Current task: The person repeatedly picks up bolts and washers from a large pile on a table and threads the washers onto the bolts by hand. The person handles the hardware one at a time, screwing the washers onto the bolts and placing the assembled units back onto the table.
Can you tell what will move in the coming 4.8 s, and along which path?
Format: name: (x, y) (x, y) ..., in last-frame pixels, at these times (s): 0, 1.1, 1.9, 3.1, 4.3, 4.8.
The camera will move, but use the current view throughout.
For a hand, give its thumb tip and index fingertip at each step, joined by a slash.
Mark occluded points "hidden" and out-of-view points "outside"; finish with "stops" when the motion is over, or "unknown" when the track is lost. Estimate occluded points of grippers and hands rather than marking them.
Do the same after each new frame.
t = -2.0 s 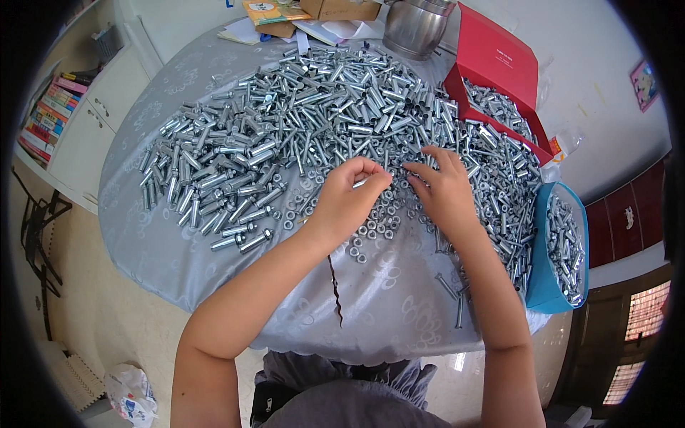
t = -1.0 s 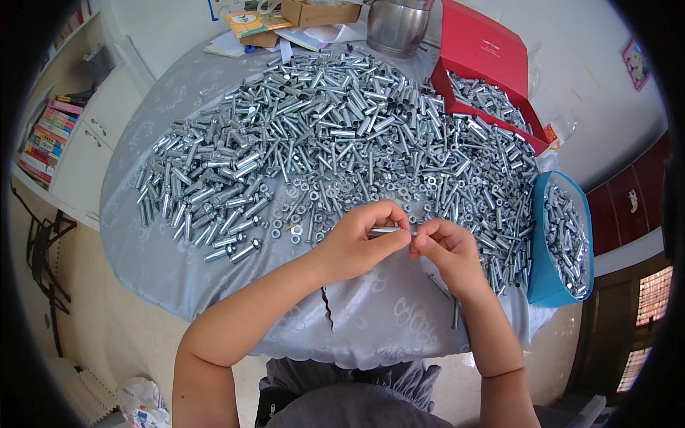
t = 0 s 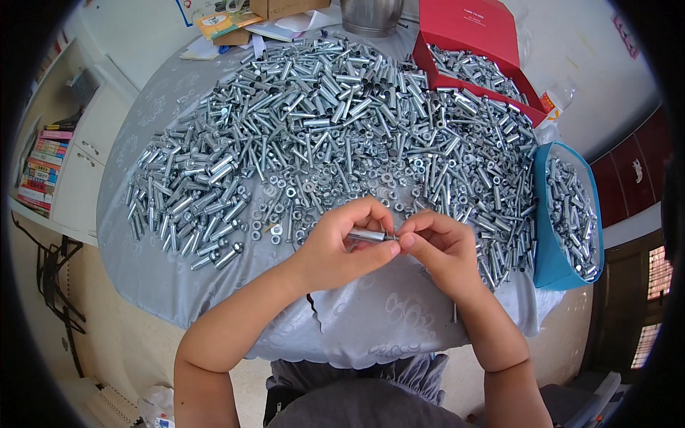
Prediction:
silver sleeved anchor bolt: (369, 235) (358, 219) (364, 228) (372, 237) (376, 245) (377, 248)
silver hex nut: hidden hidden (407, 230) (399, 237) (403, 245) (400, 249)
left hand: (394, 250)/(387, 233) (377, 226)/(379, 215) (383, 237)/(384, 227) (391, 251)/(387, 235) (393, 261)/(391, 238) (393, 263)/(395, 238)
right hand: (403, 240)/(400, 234) (417, 220)/(415, 202) (403, 243)/(407, 221) (398, 239)/(402, 234) (406, 254)/(404, 253) (403, 250)/(400, 257)

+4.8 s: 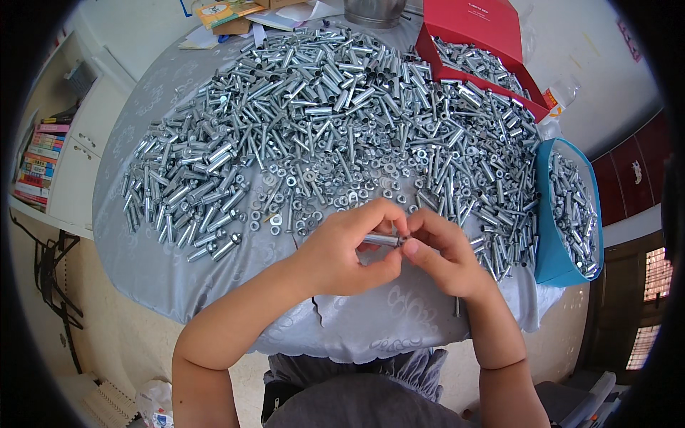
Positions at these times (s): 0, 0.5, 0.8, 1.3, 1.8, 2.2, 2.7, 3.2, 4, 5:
left hand: (397, 256)/(399, 229) (388, 223)/(391, 216) (386, 219)/(388, 212) (391, 227)/(393, 219) stops
right hand: (407, 242)/(403, 249) (402, 248)/(398, 249) (403, 237)/(400, 245) (401, 249)/(393, 249) (400, 247)/(397, 262) (403, 239)/(397, 261) (398, 259)/(393, 250) (392, 259)/(399, 235) (391, 254)/(396, 232) (396, 248)/(395, 255)

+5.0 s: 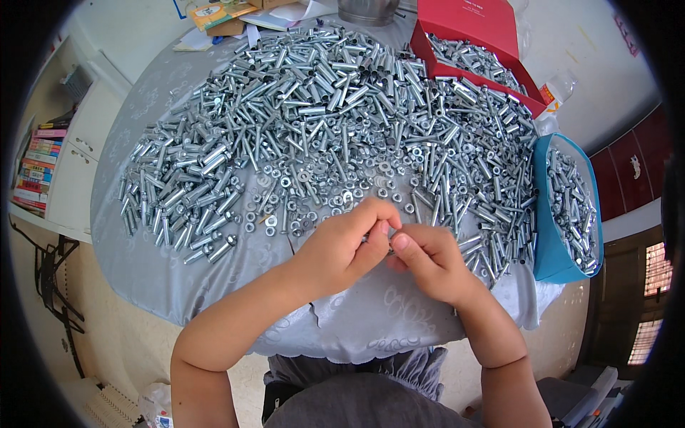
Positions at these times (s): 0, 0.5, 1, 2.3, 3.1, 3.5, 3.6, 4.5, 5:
silver sleeved anchor bolt: (385, 243) (387, 245) (391, 252) (200, 129) hidden hidden hidden hidden hidden
silver hex nut: (393, 245) (392, 246) (401, 254) (196, 115) hidden hidden hidden hidden hidden
left hand: (386, 229)/(390, 221) (384, 230)/(394, 219) (382, 229)/(394, 218) (188, 120)/(205, 120) (325, 159)/(319, 142) (306, 153)/(305, 136) (300, 150)/(298, 131) (309, 144)/(312, 122) (320, 145)/(325, 131)
right hand: (391, 248)/(390, 254) (388, 255)/(390, 265) (387, 260)/(398, 257) (461, 184)/(453, 201) (416, 217)/(421, 209) (412, 225)/(418, 213) (412, 223)/(418, 214) (417, 213)/(422, 209) (425, 141)/(420, 128)

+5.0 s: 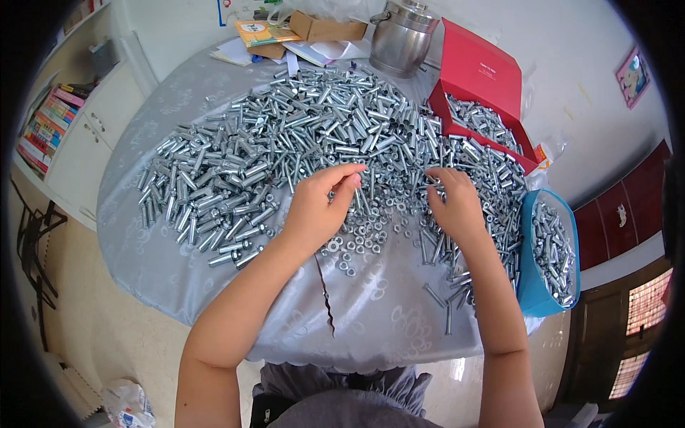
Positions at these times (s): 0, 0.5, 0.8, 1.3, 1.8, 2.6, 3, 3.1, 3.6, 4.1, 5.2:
silver threaded bolt: hidden hidden hidden (376, 201) (395, 218) (413, 243) (398, 251) (401, 241) (374, 204) (366, 191) (398, 239)
silver metal sleeve: hidden hidden hidden hidden (419, 232) (422, 246) (395, 251) (400, 241) (373, 204) (365, 191) (397, 239)
left hand: (356, 181)/(360, 169) (359, 182)/(364, 173) (361, 182)/(365, 170) (367, 182)/(370, 175) (384, 207)/(381, 201) (407, 243)/(404, 242) (409, 247)/(392, 264) (397, 224)/(379, 251) (361, 184)/(360, 216) (353, 169)/(343, 209) (398, 222)/(374, 251)
right hand: (435, 189)/(433, 177) (429, 187)/(427, 174) (426, 187)/(424, 175) (427, 216)/(430, 205) (420, 240)/(422, 230) (417, 252)/(426, 236) (410, 259)/(412, 248) (413, 253)/(417, 242) (402, 242)/(395, 221) (380, 236)/(374, 219) (416, 245)/(415, 244)

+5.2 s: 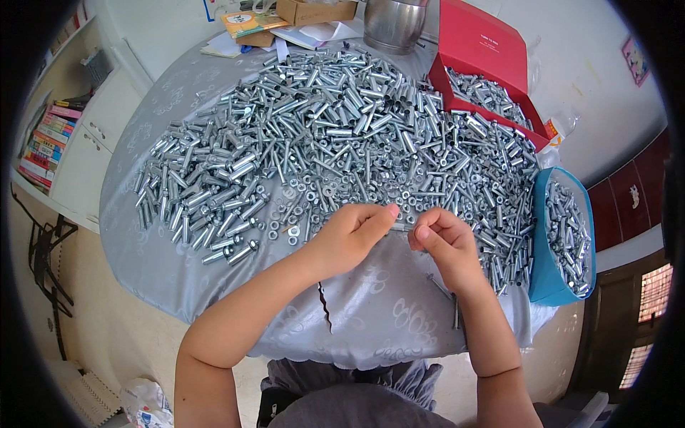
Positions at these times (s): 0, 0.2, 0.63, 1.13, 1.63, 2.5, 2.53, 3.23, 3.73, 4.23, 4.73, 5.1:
silver threaded bolt: (397, 227) (399, 226) (403, 238) (406, 241) (404, 241) (364, 188) (358, 182) (346, 164) (335, 154) (339, 155) (381, 201) (396, 231)
silver metal sleeve: (396, 227) (398, 226) (402, 238) (405, 241) (404, 241) (364, 188) (358, 182) (344, 165) (333, 154) (337, 156) (380, 201) (394, 230)
small metal washer: (413, 229) (417, 232) (416, 240) (419, 242) (413, 242) hidden hidden hidden hidden hidden hidden hidden
left hand: (395, 208)/(371, 241) (395, 209)/(371, 242) (402, 220)/(378, 252) (404, 227)/(386, 257) (402, 226)/(379, 256) (360, 165)/(336, 207) (351, 154)/(328, 198) (337, 143)/(318, 185) (325, 135)/(309, 176) (330, 136)/(314, 176) (381, 182)/(353, 214) (395, 210)/(363, 237)
right hand: (417, 232)/(417, 232) (421, 230)/(421, 232) (416, 244)/(420, 246) (418, 247)/(425, 234) (414, 250)/(422, 238) (419, 235)/(423, 232) (418, 236)/(421, 233) (364, 217)/(355, 208) (341, 226)/(333, 219) (338, 219)/(335, 218) (421, 234)/(420, 224) (417, 240)/(416, 227)

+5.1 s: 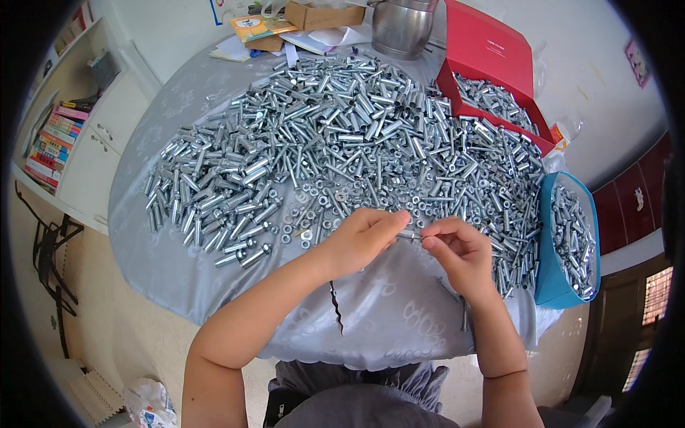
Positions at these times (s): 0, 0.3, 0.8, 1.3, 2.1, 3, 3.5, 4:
silver threaded bolt: (407, 235) (408, 241) (409, 241) (401, 227) (408, 236) (416, 253) stops
silver metal sleeve: (405, 234) (407, 240) (408, 241) (399, 227) (406, 236) (416, 253) stops
small metal washer: (422, 236) (426, 242) (418, 243) (411, 228) (416, 237) (425, 256) hidden hidden
silver hex nut: hidden hidden hidden (429, 234) (427, 238) (430, 258) stops
left hand: (406, 215)/(375, 241) (410, 220)/(377, 248) (409, 221)/(380, 250) (396, 205)/(379, 236) (403, 212)/(388, 247) (417, 231)/(386, 266) (417, 233)/(388, 265) (418, 236)/(396, 266)
right hand: (427, 244)/(426, 231) (429, 247)/(431, 237) (418, 254)/(424, 239) (438, 242)/(438, 228) (425, 248)/(430, 229) (433, 250)/(432, 261) (425, 260)/(426, 259) (423, 262)/(420, 253)

